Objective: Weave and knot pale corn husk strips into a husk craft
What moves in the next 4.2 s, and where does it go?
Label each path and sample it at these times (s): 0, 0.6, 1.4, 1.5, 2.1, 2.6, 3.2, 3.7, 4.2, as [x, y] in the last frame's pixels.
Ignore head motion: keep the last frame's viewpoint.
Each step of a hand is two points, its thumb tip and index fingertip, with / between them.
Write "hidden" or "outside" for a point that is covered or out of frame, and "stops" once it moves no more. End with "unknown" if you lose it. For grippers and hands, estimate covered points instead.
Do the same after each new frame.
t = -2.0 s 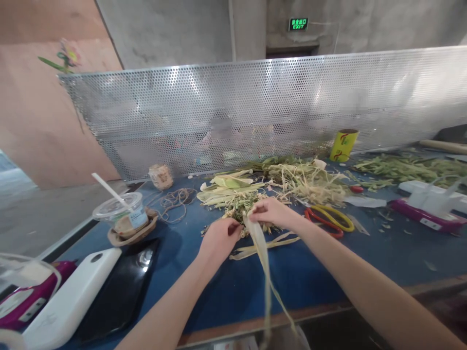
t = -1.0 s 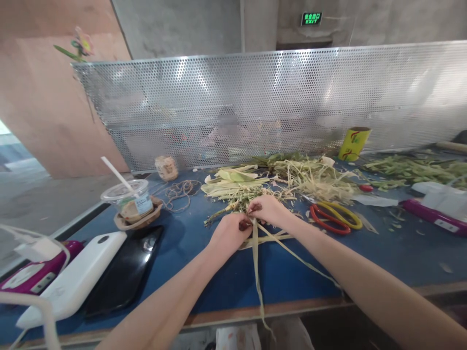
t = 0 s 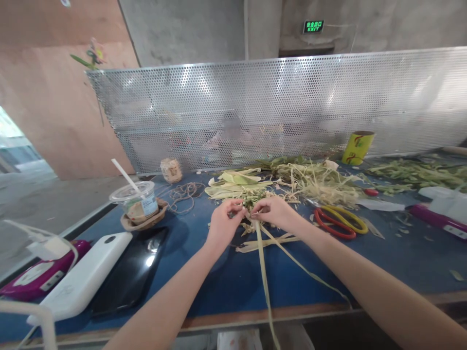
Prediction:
bunch of pale corn husk strips: [263, 258] [250, 264] [255, 266] [261, 260] [270, 251] [254, 249] [264, 260] [271, 256] [269, 257]
left hand: [244, 210]/[243, 203] [248, 215]/[249, 211] [243, 208]/[242, 206] [243, 208]/[242, 206] [248, 210]/[250, 206] [249, 210]/[250, 209] [249, 213]/[253, 212] [242, 208]/[244, 206] [244, 204]/[244, 203]
right hand: [252, 217]/[250, 217] [251, 225]/[251, 227] [246, 231]/[244, 234] [247, 224]/[245, 226] [254, 208]/[253, 209] [249, 214]/[250, 215] [260, 227]/[253, 223] [258, 232]/[255, 228] [248, 228]/[255, 227]

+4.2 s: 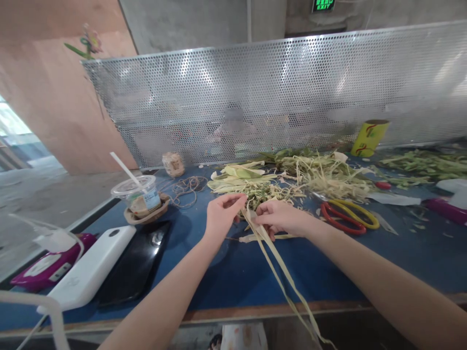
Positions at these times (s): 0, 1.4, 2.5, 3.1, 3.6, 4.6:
bunch of pale corn husk strips: [273, 253] [254, 248] [327, 219] [311, 247] [291, 246] [290, 254]
single pale corn husk strip: hidden hidden [286, 228] [296, 222] [289, 232] [287, 254]
left hand: [247, 198]/[246, 197] [257, 206]/[254, 198] [259, 241]/[257, 241] [256, 213]/[258, 208] [251, 197]/[247, 201] [254, 203]/[252, 206]
right hand: [251, 222]/[258, 222] [245, 215]/[249, 217] [292, 171]/[291, 173] [271, 210]/[268, 210] [261, 205]/[260, 205] [259, 217]/[257, 217]

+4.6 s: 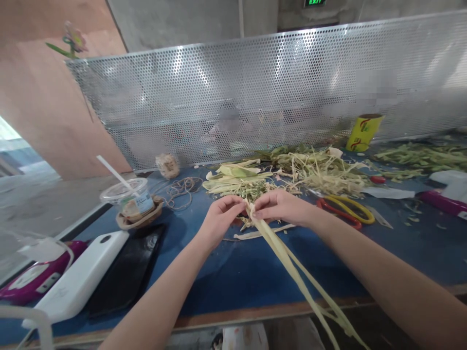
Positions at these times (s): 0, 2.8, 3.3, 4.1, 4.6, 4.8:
bunch of pale corn husk strips: [285, 255] [275, 249] [271, 230] [279, 239] [277, 234] [280, 242]
single pale corn husk strip: [281, 255] hidden [268, 241] [275, 241] [268, 234] [269, 239]
left hand: [247, 203]/[246, 207] [161, 169]/[178, 168] [247, 197]/[246, 198] [248, 207]/[247, 210] [242, 202]/[241, 210] [239, 200]/[237, 204]
right hand: [253, 218]/[250, 217] [251, 194]/[250, 199] [248, 195]/[247, 195] [255, 215]/[253, 214] [254, 209]/[253, 209] [253, 211]/[251, 211]

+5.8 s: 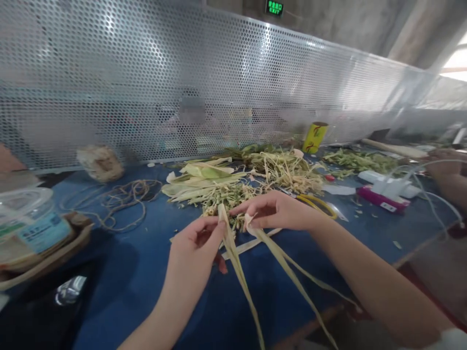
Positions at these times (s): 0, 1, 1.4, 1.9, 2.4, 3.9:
bunch of pale corn husk strips: [279, 257] [261, 263] [255, 267] [254, 264] [257, 268] [244, 261]
single pale corn husk strip: [241, 277] [254, 271] hidden hidden hidden hidden
single pale corn husk strip: [248, 245] [248, 245] hidden hidden hidden [277, 231]
left hand: [231, 223]/[228, 225] [237, 234]/[236, 230] [240, 236]/[237, 224] [239, 235]/[236, 223] [241, 231]/[234, 229] [229, 220]/[223, 225]
right hand: [252, 227]/[249, 225] [240, 225]/[241, 225] [238, 226]/[237, 229] [240, 229]/[248, 227] [240, 234]/[241, 219] [254, 215]/[251, 213]

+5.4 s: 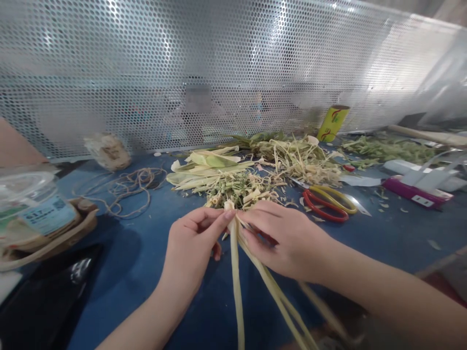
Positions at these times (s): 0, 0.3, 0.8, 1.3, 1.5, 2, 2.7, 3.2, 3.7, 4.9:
bunch of pale corn husk strips: [250, 262] [247, 264] [236, 278] [233, 283] [233, 283] [230, 289] [224, 281] [229, 288] [233, 288] [244, 239]
left hand: [235, 213]/[229, 221] [239, 214]/[230, 227] [249, 219]/[226, 205] [250, 224]/[245, 220] [250, 223]/[250, 227] [249, 227]/[251, 235] [247, 219]/[247, 213] [255, 228]/[230, 202] [250, 226]/[229, 205] [245, 246]/[244, 231]
right hand: [249, 229]/[240, 230] [244, 225]/[250, 217] [244, 232]/[238, 221] [249, 239]/[236, 224] [251, 242]/[239, 224] [253, 246]/[244, 228] [253, 228]/[241, 215] [255, 222]/[232, 198] [252, 233]/[246, 226] [266, 183]/[262, 183]

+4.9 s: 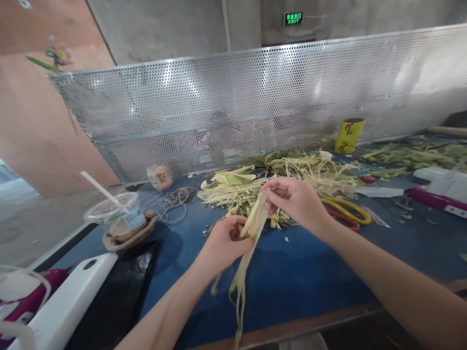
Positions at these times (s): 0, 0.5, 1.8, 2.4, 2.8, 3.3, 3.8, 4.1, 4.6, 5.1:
bunch of pale corn husk strips: [252, 233] [261, 219] [277, 211] [289, 196] [291, 191] [279, 205] [274, 216] [273, 207] [277, 193] [272, 186]
left hand: [254, 240]/[253, 230] [266, 231]/[273, 237] [275, 253]/[291, 240] [265, 238]/[281, 230] [264, 259]/[275, 231] [235, 205]/[241, 197] [285, 248]/[285, 247] [269, 228]/[281, 260] [254, 220]/[255, 242] [243, 212]/[242, 231]
right hand: [265, 194]/[264, 194] [279, 173]/[277, 175] [292, 162]/[291, 162] [311, 151]/[309, 151] [316, 148]/[314, 148] [292, 164]/[287, 163] [285, 170]/[283, 169] [294, 160]/[292, 161] [307, 152]/[305, 153] [306, 152]/[305, 153]

